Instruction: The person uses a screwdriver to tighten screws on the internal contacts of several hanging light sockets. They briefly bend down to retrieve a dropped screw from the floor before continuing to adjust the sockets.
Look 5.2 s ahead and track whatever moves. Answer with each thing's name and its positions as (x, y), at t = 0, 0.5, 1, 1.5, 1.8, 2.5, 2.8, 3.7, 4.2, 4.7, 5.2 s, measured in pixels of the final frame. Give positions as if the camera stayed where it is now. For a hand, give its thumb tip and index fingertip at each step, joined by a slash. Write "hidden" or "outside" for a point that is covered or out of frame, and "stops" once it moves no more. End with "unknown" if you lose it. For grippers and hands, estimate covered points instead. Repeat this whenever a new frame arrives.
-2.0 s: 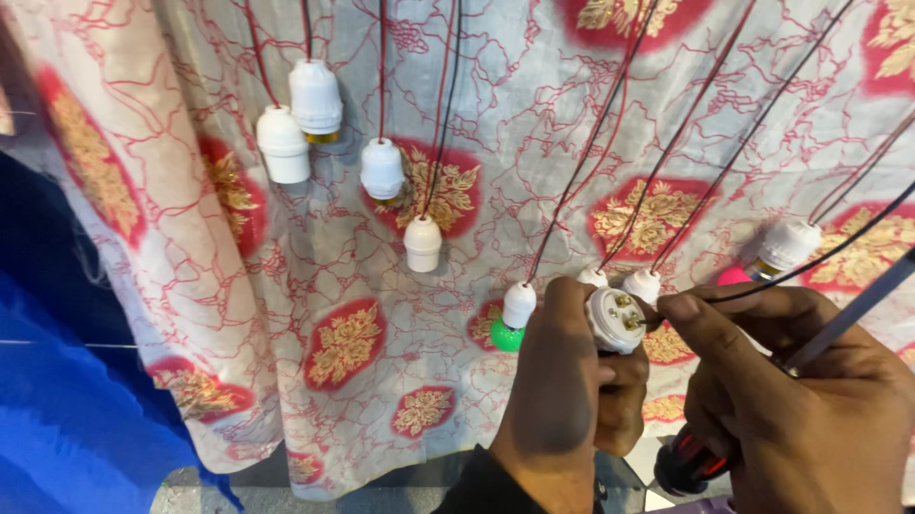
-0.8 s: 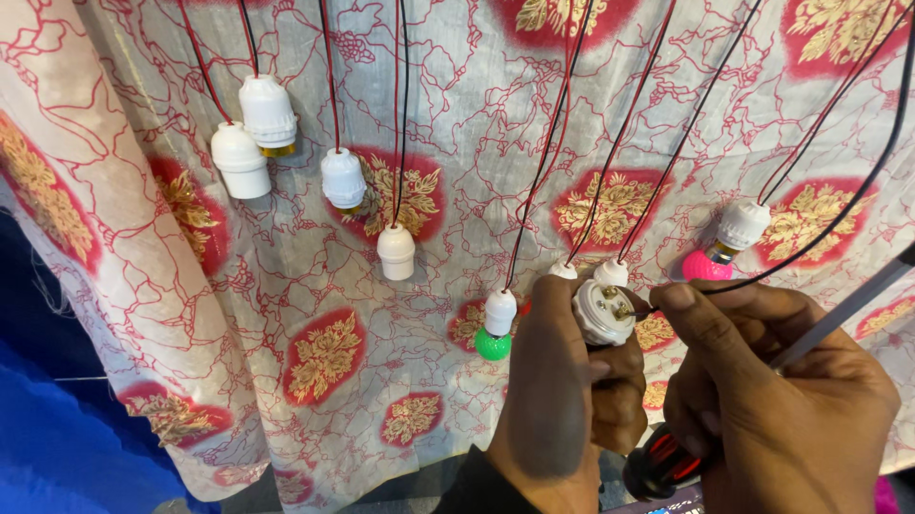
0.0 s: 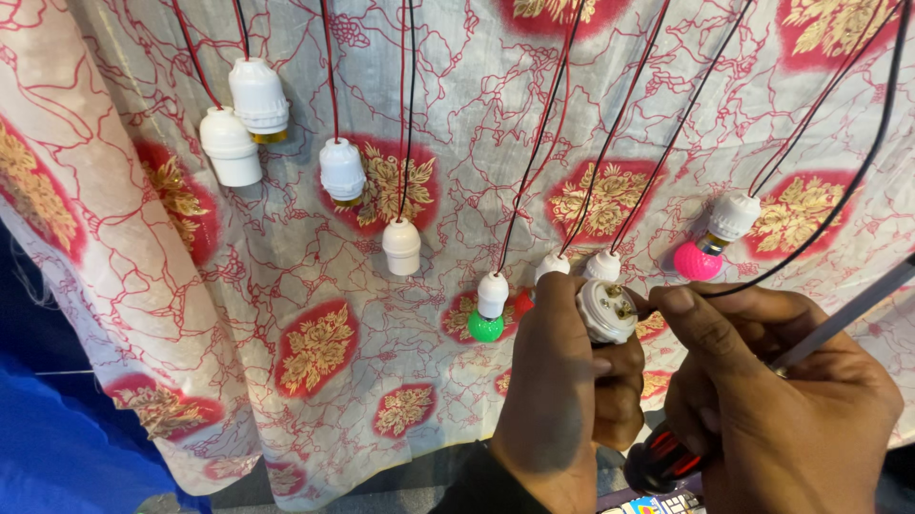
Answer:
white socket base with brass contacts: (608, 310) (627, 313) (656, 328) (741, 348) (772, 358) (787, 363) (790, 365) (757, 367) (767, 371) (758, 369) (743, 363)
screwdriver with red and black handle: (776, 366) (785, 383) (826, 412) outside outside outside outside outside outside outside outside
black wire: (862, 174) (849, 182) (906, 206) (896, 176) outside (905, 161) (911, 161) (851, 161) (879, 161) (848, 158) (865, 145)
left hand: (563, 272)/(627, 320) (585, 266)/(653, 321) (615, 257)/(673, 340) (729, 289)/(774, 347) (759, 290)/(817, 359) (784, 297)/(833, 361) (785, 303)/(828, 362) (743, 295)/(792, 362) (755, 303)/(802, 371) (741, 306)/(789, 369) (741, 306)/(791, 368)
right hand: (678, 303)/(700, 318) (701, 312)/(724, 323) (736, 332)/(746, 345) (830, 379)/(834, 377) (869, 401)/(873, 402) (889, 403)/(873, 403) (898, 404)/(878, 405) (842, 401)/(829, 400) (864, 408)/(842, 404) (843, 406)/(827, 406) (848, 392)/(826, 395)

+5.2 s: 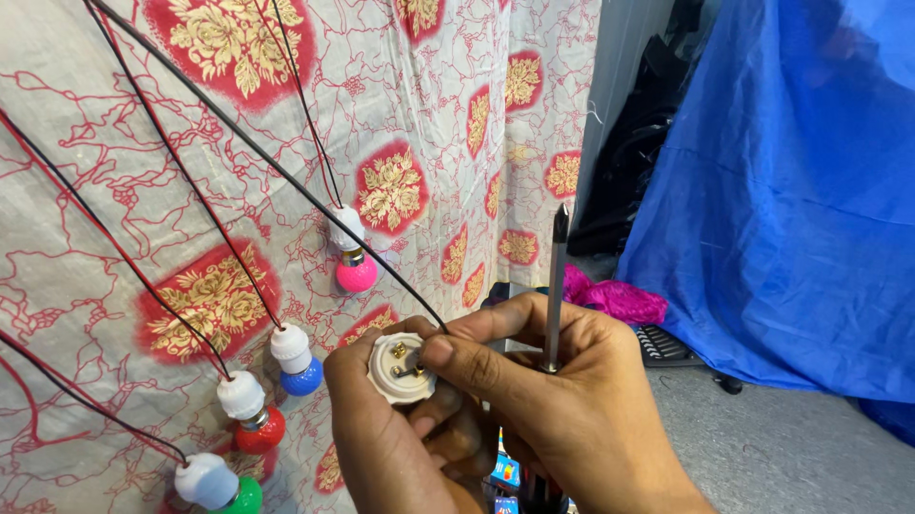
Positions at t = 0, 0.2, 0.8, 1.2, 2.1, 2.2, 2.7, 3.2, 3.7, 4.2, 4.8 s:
white socket base with brass contacts: (402, 367) (404, 364) (390, 368) (348, 387) (347, 371) (348, 370) (348, 368) (334, 376) (326, 397) (336, 401) (354, 403)
screwdriver with red and black handle: (550, 363) (553, 362) (541, 363) (502, 373) (497, 364) (502, 363) (503, 366) (495, 366) (486, 379) (506, 386) (522, 388)
black wire: (279, 168) (291, 166) (330, 178) (339, 187) (350, 184) (364, 179) (360, 185) (350, 190) (343, 204) (347, 206) (339, 215)
left hand: (364, 324)/(428, 340) (358, 323)/(425, 340) (341, 325)/(407, 348) (284, 344)/(362, 362) (296, 329)/(359, 348) (290, 323)/(359, 345) (293, 325)/(359, 345) (280, 341)/(348, 362) (264, 356)/(344, 382) (281, 361)/(352, 391) (303, 359)/(376, 397)
right hand: (448, 346)/(448, 351) (451, 346)/(449, 352) (439, 348)/(443, 349) (395, 365)/(401, 366) (395, 351)/(404, 357) (402, 348)/(408, 360) (406, 360)/(411, 358) (393, 364)/(399, 359) (381, 382)/(390, 381) (396, 387)/(403, 384) (412, 391)/(417, 385)

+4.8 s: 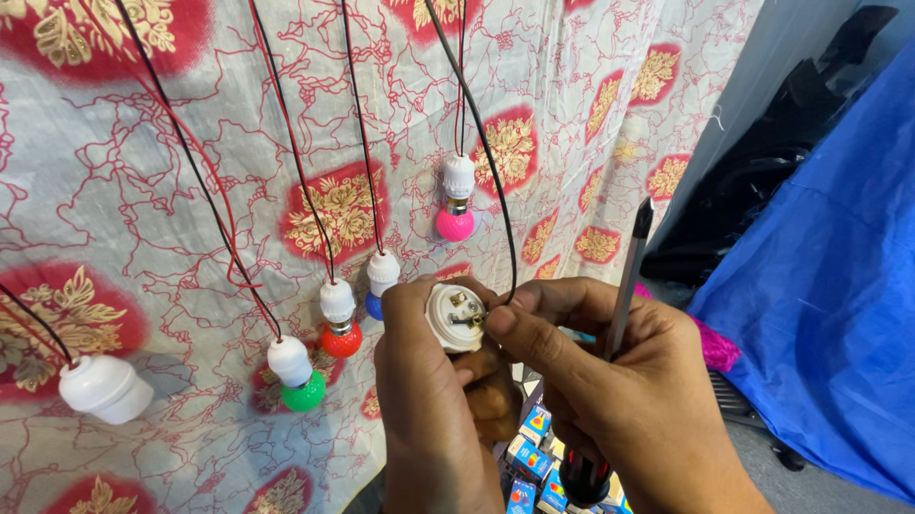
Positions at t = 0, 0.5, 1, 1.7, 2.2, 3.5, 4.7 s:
white socket base with brass contacts: (456, 317) (449, 316) (437, 312) (327, 337) (290, 355) (296, 346) (148, 429)
screwdriver with red and black handle: (612, 350) (606, 345) (594, 333) (496, 311) (465, 316) (466, 303) (411, 398)
black wire: (489, 150) (479, 154) (485, 145) (399, 134) (386, 130) (354, 141) (96, 245)
left hand: (421, 267)/(477, 317) (400, 265)/(468, 311) (381, 270)/(453, 293) (266, 321)/(336, 338) (219, 324)/(312, 352) (275, 340)/(332, 350) (107, 430)/(171, 424)
right hand: (509, 322)/(508, 322) (500, 319)/(505, 324) (495, 308)/(496, 312) (394, 314)/(400, 316) (355, 327)/(364, 319) (371, 307)/(369, 291) (340, 474)/(326, 427)

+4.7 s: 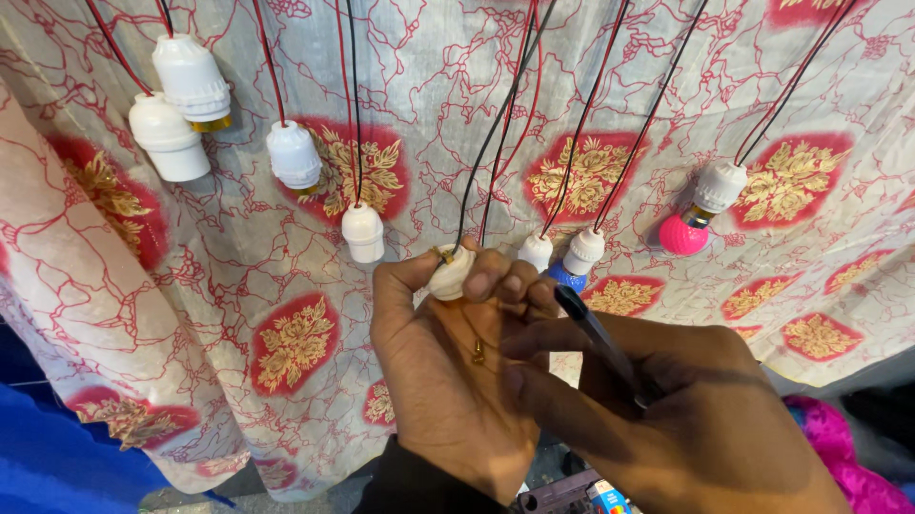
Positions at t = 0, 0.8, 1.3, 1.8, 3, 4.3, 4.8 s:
white socket base with brass contacts: (452, 273) (471, 256) (473, 265) (488, 268) (438, 292) (512, 305) (520, 302)
screwdriver with red and black handle: (629, 374) (601, 357) (585, 346) (736, 313) (821, 479) (718, 319) (658, 303)
black wire: (497, 120) (528, 104) (530, 110) (550, 112) (445, 209) (586, 167) (572, 131)
left hand: (431, 257)/(466, 278) (443, 238)/(525, 274) (450, 254)/(509, 270) (463, 262)/(510, 270) (419, 267)/(431, 312) (490, 269)/(503, 324) (497, 254)/(525, 294)
right hand: (537, 395)/(537, 351) (509, 387)/(519, 366) (511, 397)/(521, 370) (587, 309)/(588, 279) (875, 346)/(846, 332) (607, 260)/(597, 255) (536, 269)/(532, 245)

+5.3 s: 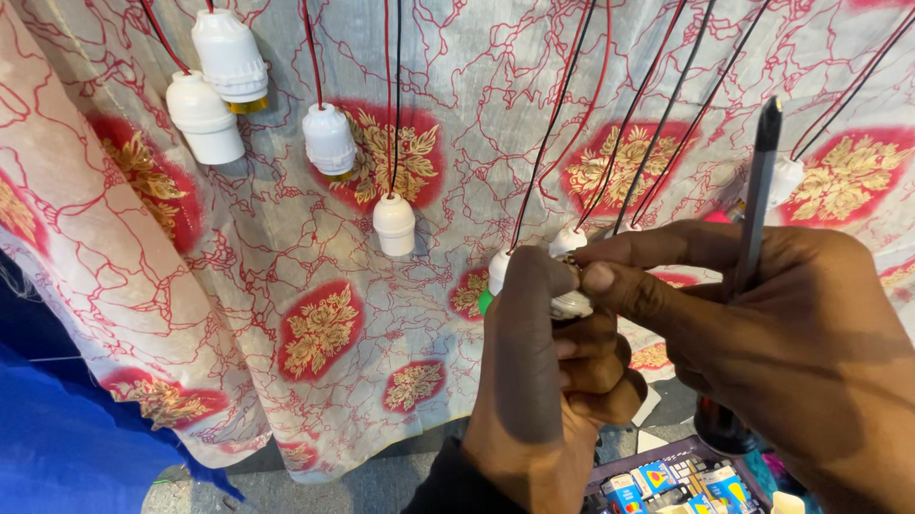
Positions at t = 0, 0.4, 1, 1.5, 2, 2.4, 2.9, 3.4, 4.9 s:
white socket base with brass contacts: (570, 297) (568, 301) (580, 297) (578, 299) (586, 296) (602, 299) (568, 292) (595, 292) (615, 309)
screwdriver with red and black handle: (745, 278) (734, 291) (769, 293) (772, 303) (807, 303) (807, 310) (816, 317) (830, 320) (817, 355)
black wire: (663, 120) (658, 123) (659, 140) (661, 137) (663, 135) (675, 144) (677, 147) (677, 148) (696, 166)
small brass screw: (572, 261) (577, 279) (636, 253) (628, 261) (621, 275) (616, 285) hidden hidden (638, 303)
left hand: (564, 258)/(612, 279) (558, 265)/(575, 300) (569, 264)/(564, 320) (564, 261)/(588, 299) (570, 258)/(560, 326) (587, 271)/(584, 317) (603, 277)/(608, 316) (639, 304)/(606, 290) (648, 335)/(586, 297)
right hand: (618, 279)/(618, 269) (617, 277)/(615, 276) (658, 273)/(652, 250) (654, 261)/(632, 262) (667, 283)/(660, 262) (647, 298)/(661, 247) (649, 313)/(661, 229) (682, 316)/(681, 222) (685, 327)/(673, 311)

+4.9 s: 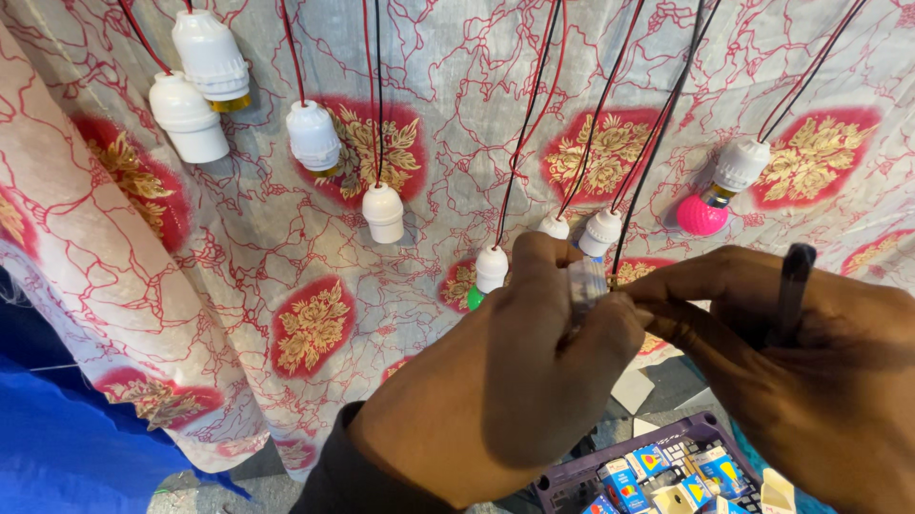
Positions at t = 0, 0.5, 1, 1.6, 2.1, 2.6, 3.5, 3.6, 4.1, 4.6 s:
white socket base with brass contacts: (588, 286) (591, 279) (593, 285) (590, 280) (584, 283) (584, 307) (566, 304) (567, 305) (560, 294) (572, 305)
screwdriver with red and black handle: (786, 321) (804, 326) (770, 334) (765, 331) (763, 349) (705, 363) (712, 358) (709, 356) (752, 351) (693, 364)
black wire: (658, 140) (665, 133) (657, 133) (651, 131) (644, 131) (655, 137) (630, 141) (635, 142) (629, 141) (639, 143)
small brass screw: (615, 281) (624, 287) (622, 285) (621, 283) (607, 289) (610, 310) (596, 304) (594, 303) (587, 299) hidden
left hand: (617, 308)/(563, 277) (624, 314)/(576, 249) (625, 326)/(580, 254) (621, 321)/(568, 255) (615, 320)/(562, 256) (606, 355)/(572, 265) (592, 347)/(551, 279) (592, 344)/(551, 275) (592, 330)/(565, 280) (596, 339)/(553, 283)
right hand: (661, 302)/(649, 287) (652, 308)/(656, 282) (662, 325)/(658, 298) (660, 301)/(648, 296) (645, 331)/(643, 293) (633, 350)/(627, 351) (622, 350)/(617, 320) (622, 352)/(607, 323) (629, 352)/(624, 307) (638, 373)/(622, 315)

